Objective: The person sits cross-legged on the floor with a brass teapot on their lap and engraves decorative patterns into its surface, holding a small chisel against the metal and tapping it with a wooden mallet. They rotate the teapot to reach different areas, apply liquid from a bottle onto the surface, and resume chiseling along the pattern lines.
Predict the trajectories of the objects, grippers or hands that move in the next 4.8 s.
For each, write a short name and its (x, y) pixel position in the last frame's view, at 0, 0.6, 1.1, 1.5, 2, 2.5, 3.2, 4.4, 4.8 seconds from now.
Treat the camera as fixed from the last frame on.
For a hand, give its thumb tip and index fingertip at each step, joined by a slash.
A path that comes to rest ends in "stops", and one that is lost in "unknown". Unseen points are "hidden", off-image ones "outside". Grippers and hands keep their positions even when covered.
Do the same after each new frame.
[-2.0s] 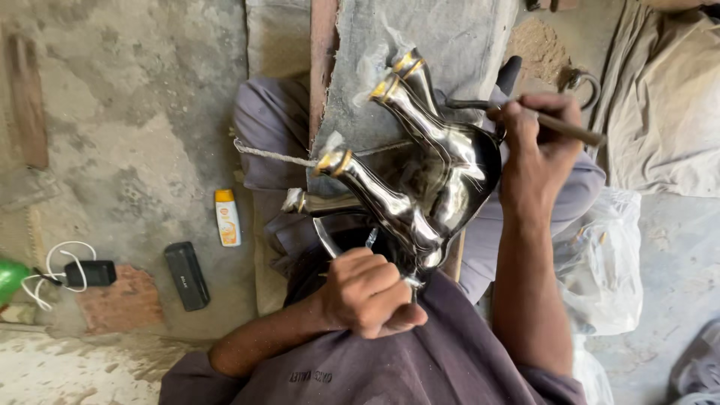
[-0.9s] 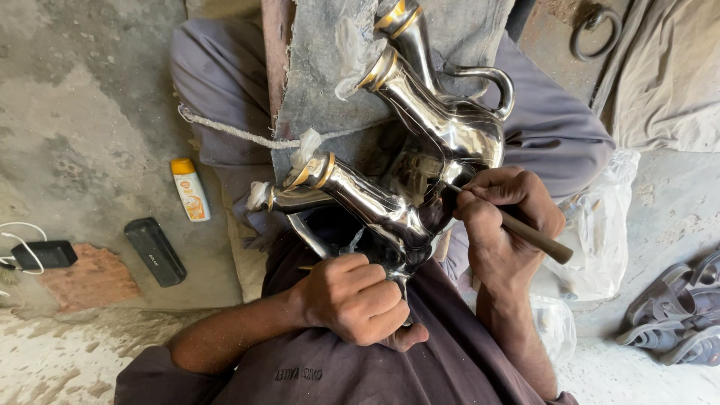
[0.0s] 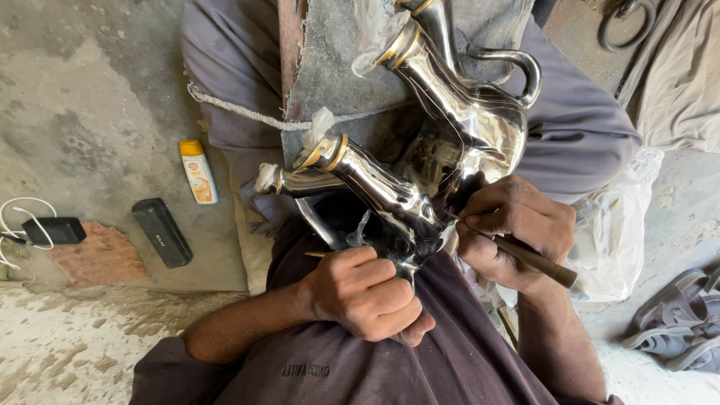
shiny metal animal figurine (teapot-like): (443, 171) (447, 172) (450, 174) (457, 180) (375, 206) (357, 188) (371, 183) (404, 189) (437, 175)
wooden-handled engraving chisel: (518, 251) (507, 261) (493, 257) (492, 263) (566, 214) (508, 174) (510, 186) (552, 165) (582, 116)
left hand: (434, 317)/(382, 301) (428, 313)/(375, 306) (427, 306)/(374, 302) (431, 315)/(372, 301) (272, 279)/(252, 271) (278, 308)/(259, 282) (262, 298)/(250, 273) (236, 272)/(256, 269) (331, 302)/(327, 294)
right hand: (462, 219)/(482, 227) (463, 228)/(482, 238) (461, 237)/(474, 242) (459, 248)/(474, 250) (532, 195)/(539, 190) (469, 160)/(482, 164) (464, 180)/(479, 175) (531, 156)/(541, 154) (567, 99)/(575, 106)

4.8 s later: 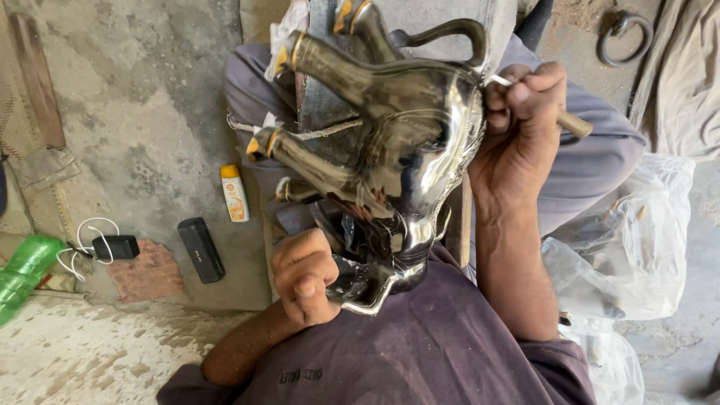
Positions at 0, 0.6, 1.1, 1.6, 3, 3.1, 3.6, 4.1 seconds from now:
wooden-handled engraving chisel: (542, 106) (509, 207) (512, 210) (514, 206) (486, 228) (489, 222) (486, 218) (482, 218)
left hand: (315, 273)/(320, 280) (352, 335)/(317, 298) (341, 338)/(319, 300) (372, 334)/(336, 297) (396, 312)/(352, 292) (395, 315)/(349, 293) (396, 319)/(352, 292) (397, 313)/(351, 294)
right hand: (524, 91)/(536, 99) (463, 183)/(478, 187) (468, 183)/(482, 189) (477, 186)/(490, 187) (456, 203)/(466, 211) (461, 206)/(473, 209) (455, 207)/(469, 203) (450, 206)/(463, 205)

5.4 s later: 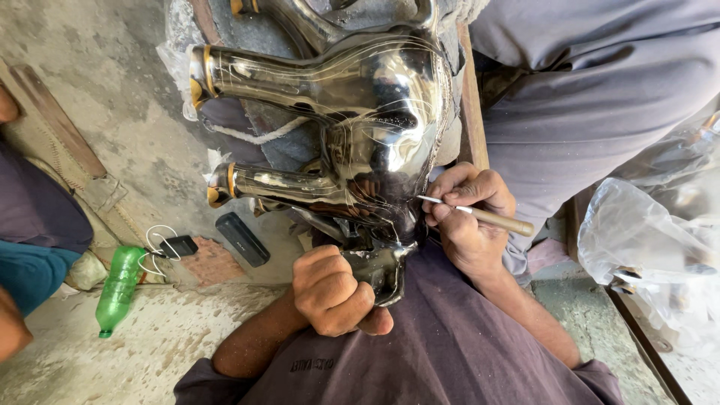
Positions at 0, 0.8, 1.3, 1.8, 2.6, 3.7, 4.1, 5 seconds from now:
shiny metal animal figurine (teapot-like): (378, 137) (380, 136) (380, 134) (371, 142) (349, 142) (369, 151) (372, 150) (380, 147)
wooden-handled engraving chisel: (477, 214) (474, 240) (508, 215) (532, 222) (553, 204) (498, 302) (491, 308) (492, 318)
left hand: (391, 324)/(347, 298) (394, 325)/(348, 299) (410, 307)/(366, 289) (393, 335)/(353, 320) (405, 326)/(353, 311) (388, 305)/(352, 318) (391, 307)/(355, 317) (395, 304)/(359, 317)
right hand: (440, 207)/(456, 202) (433, 217)/(452, 223) (478, 205)/(486, 201) (501, 206)/(507, 207) (526, 163)/(541, 169) (450, 262)/(470, 268) (438, 264)/(464, 275) (431, 294)/(454, 302)

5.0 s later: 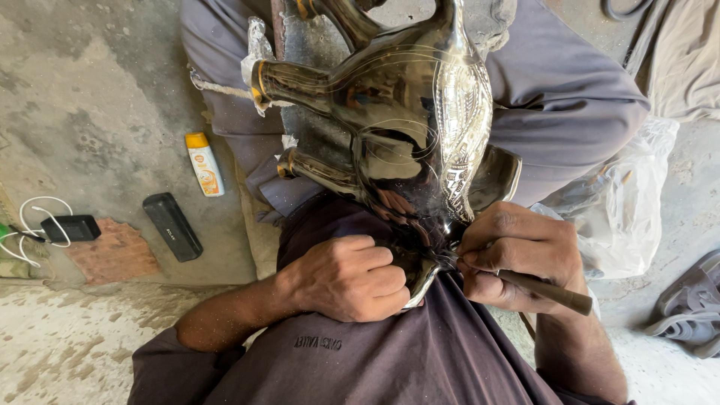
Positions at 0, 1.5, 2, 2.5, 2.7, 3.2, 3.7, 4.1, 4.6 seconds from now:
wooden-handled engraving chisel: (518, 279) (507, 283) (508, 282) (505, 279) (503, 280) (503, 283) (500, 288) (502, 287) (513, 285)
left hand: (403, 281)/(366, 293) (384, 285)/(354, 297) (386, 279)/(355, 294) (395, 286)/(361, 295) (398, 284)/(361, 295) (397, 285)/(362, 294) (398, 284)/(361, 294) (403, 285)/(363, 294) (406, 285)/(364, 294)
right hand: (460, 262)/(481, 269) (472, 249)/(487, 256) (472, 244)/(489, 254) (471, 240)/(487, 247) (469, 241)/(483, 249) (478, 244)/(494, 255) (465, 250)/(484, 261) (458, 256)/(479, 261) (459, 266)/(479, 269)

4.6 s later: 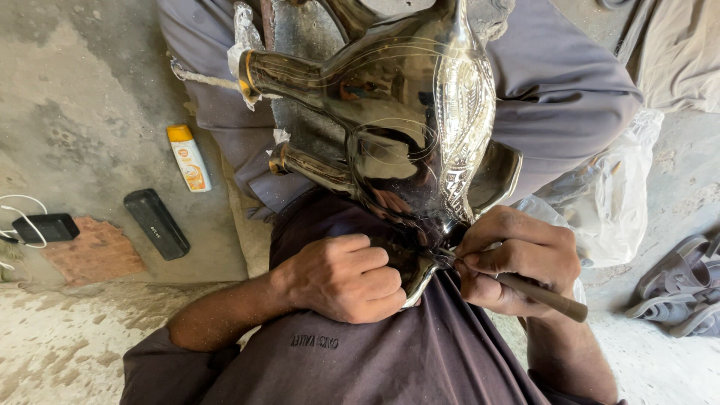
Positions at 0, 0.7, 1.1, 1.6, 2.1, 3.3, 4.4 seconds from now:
shiny metal animal figurine (teapot-like): (409, 126) (403, 130) (405, 130) (410, 126) (414, 122) (427, 88) (426, 77)
wooden-handled engraving chisel: (513, 282) (504, 284) (501, 283) (497, 287) (505, 288) (537, 185) (529, 79)
left hand: (403, 283)/(361, 293) (395, 286)/(360, 294) (399, 283)/(362, 292) (404, 288)/(366, 294) (415, 294)/(371, 292) (425, 280)/(403, 241) (419, 308)/(403, 257)
right hand: (458, 263)/(479, 267) (472, 252)/(487, 258) (470, 239)/(486, 252) (452, 247)/(476, 260) (451, 272)/(472, 271) (514, 158)/(523, 152) (461, 40)/(482, 63)

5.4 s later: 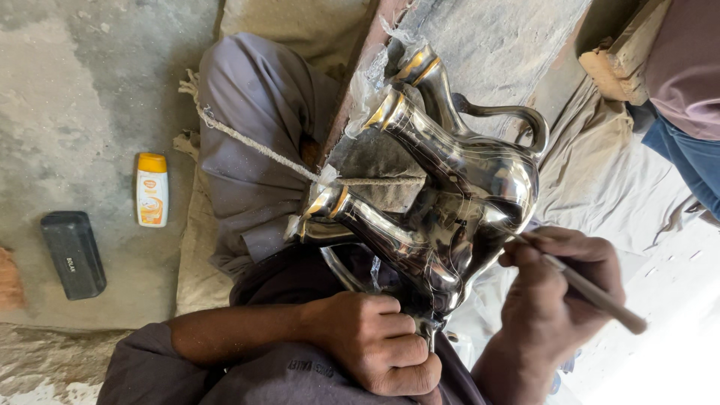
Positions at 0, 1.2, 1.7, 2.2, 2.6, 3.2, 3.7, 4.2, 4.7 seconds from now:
wooden-handled engraving chisel: (578, 280) (535, 283) (536, 290) (542, 303) (537, 311) (530, 314) (527, 310) (532, 316) (530, 322)
left hand: (436, 393)/(425, 357) (434, 378)/(426, 357) (433, 394)/(425, 353) (433, 402)/(426, 354) (432, 399)/(423, 352) (435, 400)/(416, 350) (432, 403)/(422, 353) (433, 403)/(421, 352) outside/(417, 350)
right hand: (539, 246)/(542, 248) (484, 246)/(499, 260) (473, 265)/(493, 268) (475, 275)/(499, 287) (479, 285)/(495, 293) (477, 288)/(488, 280) (474, 285)/(491, 274) (475, 275)/(490, 286) (479, 288)/(489, 292)

